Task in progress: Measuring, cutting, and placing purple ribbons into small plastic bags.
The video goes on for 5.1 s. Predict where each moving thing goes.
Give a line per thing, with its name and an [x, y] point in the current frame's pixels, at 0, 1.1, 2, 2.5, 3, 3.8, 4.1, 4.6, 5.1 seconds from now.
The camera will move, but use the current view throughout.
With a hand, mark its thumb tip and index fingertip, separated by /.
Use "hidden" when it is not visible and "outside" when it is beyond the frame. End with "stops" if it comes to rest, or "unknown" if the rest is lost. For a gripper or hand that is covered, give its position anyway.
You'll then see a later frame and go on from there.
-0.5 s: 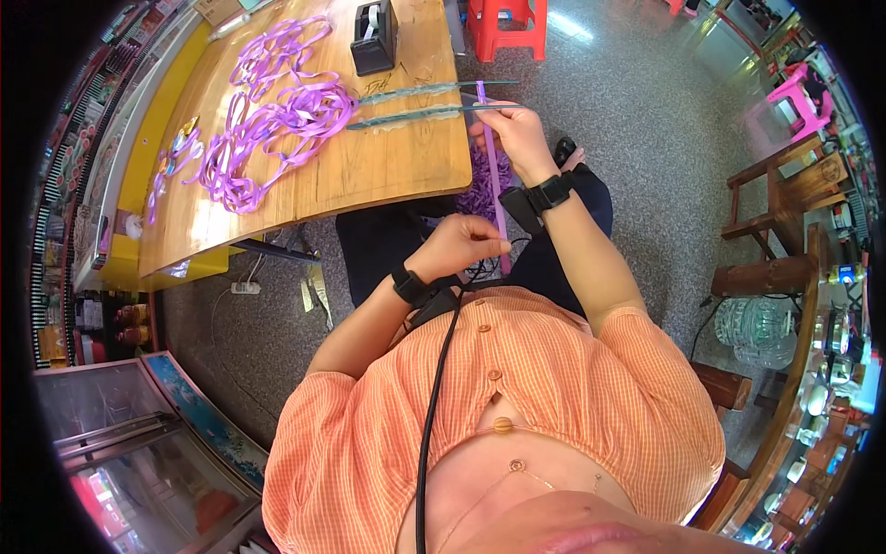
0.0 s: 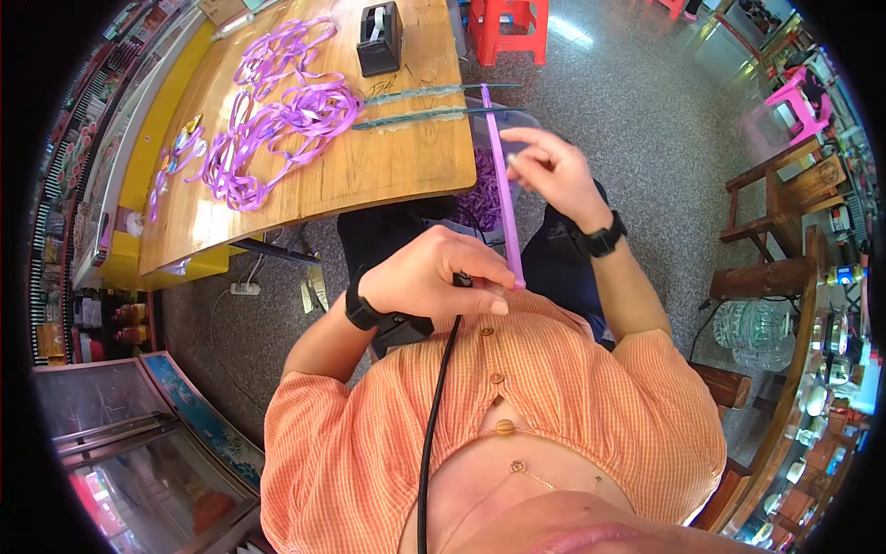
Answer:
purple ribbon strip: [500, 177] [483, 98] [482, 125] [496, 140] [491, 75] [484, 97] stops
left hand: [499, 312]/[511, 285] [488, 75]/[482, 75] [481, 82]/[479, 85] [483, 80]/[479, 84] [467, 51]/[463, 52] [481, 82]/[478, 85] [480, 84]/[478, 87] [479, 82]/[477, 85] [479, 80]/[471, 87]
right hand: [514, 161]/[503, 143] [480, 76]/[476, 79] [480, 166]/[478, 161] [504, 203]/[493, 187] [488, 44]/[482, 37] [497, 79]/[485, 83] [492, 110]/[478, 110] [481, 122]/[477, 128] [488, 117]/[480, 123]

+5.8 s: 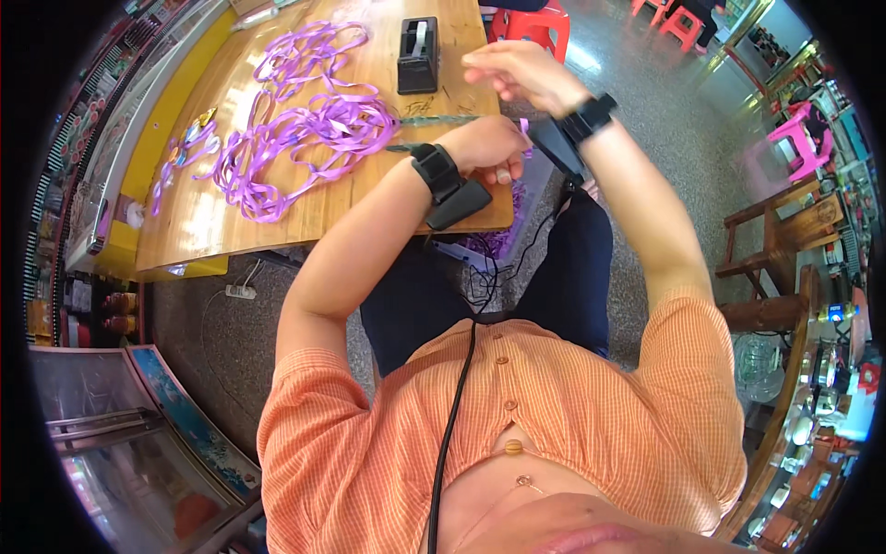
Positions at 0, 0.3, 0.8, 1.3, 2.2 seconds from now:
small piece of clear tape: hidden [427, 32] [426, 29] [433, 90] [527, 126]
right hand: [470, 60]/[471, 67] [419, 45]/[429, 52] [424, 33]/[427, 42] [432, 86]/[440, 96] [531, 126]/[538, 126]

